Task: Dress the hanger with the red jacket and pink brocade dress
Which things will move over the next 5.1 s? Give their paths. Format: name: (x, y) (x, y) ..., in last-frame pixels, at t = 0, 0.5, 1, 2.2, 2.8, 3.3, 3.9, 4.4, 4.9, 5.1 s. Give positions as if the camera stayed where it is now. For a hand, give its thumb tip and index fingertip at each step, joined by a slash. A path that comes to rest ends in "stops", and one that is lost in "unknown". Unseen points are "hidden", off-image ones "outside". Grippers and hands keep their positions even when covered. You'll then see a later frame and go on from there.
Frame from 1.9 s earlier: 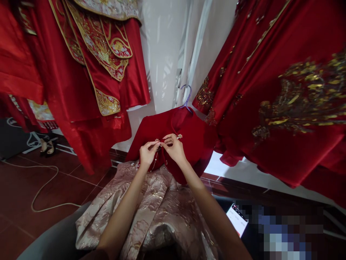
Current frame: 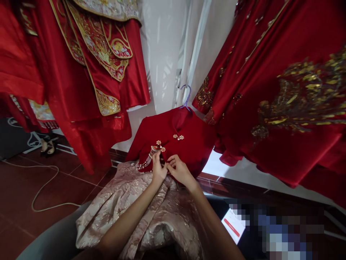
left hand: (165, 164)/(162, 152) (167, 161)/(161, 152) (167, 160)/(158, 150) (149, 158)/(149, 156) (161, 170)/(162, 166) (159, 164)/(153, 162) (156, 162)/(157, 160) (158, 164)/(158, 161) (158, 165)/(158, 162) (159, 166)/(160, 163)
right hand: (169, 166)/(169, 161) (172, 166)/(172, 162) (175, 167)/(179, 163) (177, 166)/(176, 164) (176, 165)/(177, 163) (172, 166)/(171, 163) (160, 162)/(156, 159) (161, 161)/(158, 158) (160, 162)/(159, 160) (160, 163)/(160, 161)

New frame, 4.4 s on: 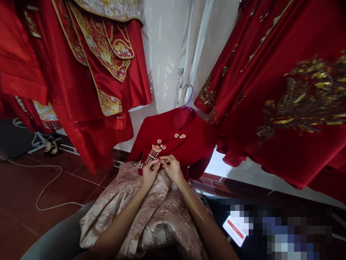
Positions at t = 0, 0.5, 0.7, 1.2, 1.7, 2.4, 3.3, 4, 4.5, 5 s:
left hand: (161, 165)/(160, 161) (161, 166)/(161, 162) (161, 166)/(162, 164) (160, 168)/(160, 163) (160, 167)/(161, 164) (163, 166)/(161, 166) (163, 144)/(165, 143) (167, 144)/(168, 146) (184, 144)/(186, 142) (180, 143)/(183, 141)
right hand: (163, 161)/(160, 159) (163, 163)/(161, 161) (163, 164)/(162, 162) (162, 166)/(162, 161) (167, 161)/(167, 158) (164, 168)/(164, 164) (176, 167)/(180, 165) (174, 168)/(179, 166) (177, 175)/(184, 173) (179, 175)/(185, 174)

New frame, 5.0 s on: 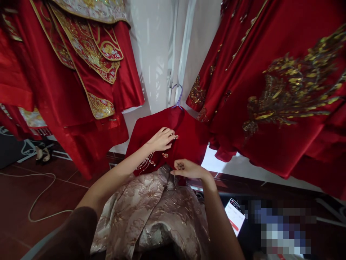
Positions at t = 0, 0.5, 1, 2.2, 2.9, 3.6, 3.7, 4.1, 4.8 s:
red velvet jacket with beaded clasps: (169, 141) (169, 142) (169, 142) (169, 142) (168, 124) (169, 128) (170, 131) (165, 144) (170, 147)
pink brocade dress: (151, 206) (151, 206) (151, 206) (151, 206) (151, 206) (151, 206) (151, 206) (149, 193) (150, 194)
left hand: (173, 142)/(176, 140) (174, 138)/(174, 137) (173, 137)/(177, 136) (175, 135)/(175, 135) (151, 127)/(152, 115) (138, 124)/(138, 123) (138, 127)/(138, 128) (141, 148)/(139, 147) (154, 140)/(153, 140)
right hand: (172, 174)/(178, 172) (171, 174)/(179, 172) (171, 172)/(175, 169) (174, 151)/(176, 151) (175, 131)/(190, 127) (189, 122)/(197, 128) (187, 126)/(197, 131) (195, 131)/(204, 138) (220, 148)/(214, 156)

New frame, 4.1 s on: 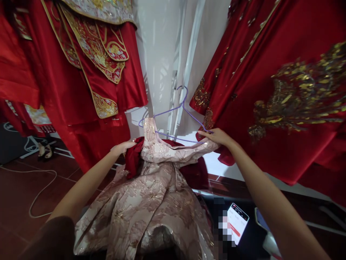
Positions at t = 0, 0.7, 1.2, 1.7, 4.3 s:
red velvet jacket with beaded clasps: (168, 145) (136, 155) stops
left hand: (143, 149)/(142, 148) (157, 141)/(156, 141) (147, 137)/(148, 139) (169, 149)/(168, 150) (165, 147)/(164, 148)
right hand: (199, 133)/(207, 140) (224, 151)/(217, 159) (216, 155)/(218, 161) (208, 149)/(208, 154) (219, 140)/(220, 144)

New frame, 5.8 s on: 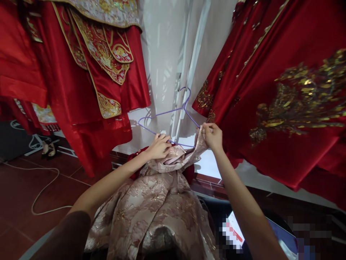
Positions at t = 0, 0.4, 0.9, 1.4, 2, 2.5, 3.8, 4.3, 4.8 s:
left hand: (172, 149)/(170, 150) (170, 149)/(169, 150) (177, 152)/(172, 152) (179, 156)/(175, 154) (175, 149)/(173, 148) (137, 126)/(137, 128) (133, 125)/(134, 126) (137, 121)/(137, 123) (136, 123)/(136, 125)
right hand: (204, 124)/(203, 127) (203, 134)/(202, 138) (200, 126)/(198, 128) (208, 120)/(209, 121) (200, 120)/(199, 124) stops

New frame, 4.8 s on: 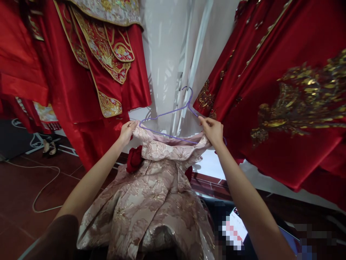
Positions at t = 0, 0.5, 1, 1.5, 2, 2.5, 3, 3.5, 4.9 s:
left hand: (137, 122)/(137, 124) (137, 124)/(137, 120) (137, 124)/(137, 121) (136, 124)/(136, 122) (136, 124)/(136, 121) (136, 123)/(136, 121) (137, 123)/(137, 120) (136, 123)/(137, 120) (138, 153)/(142, 148)

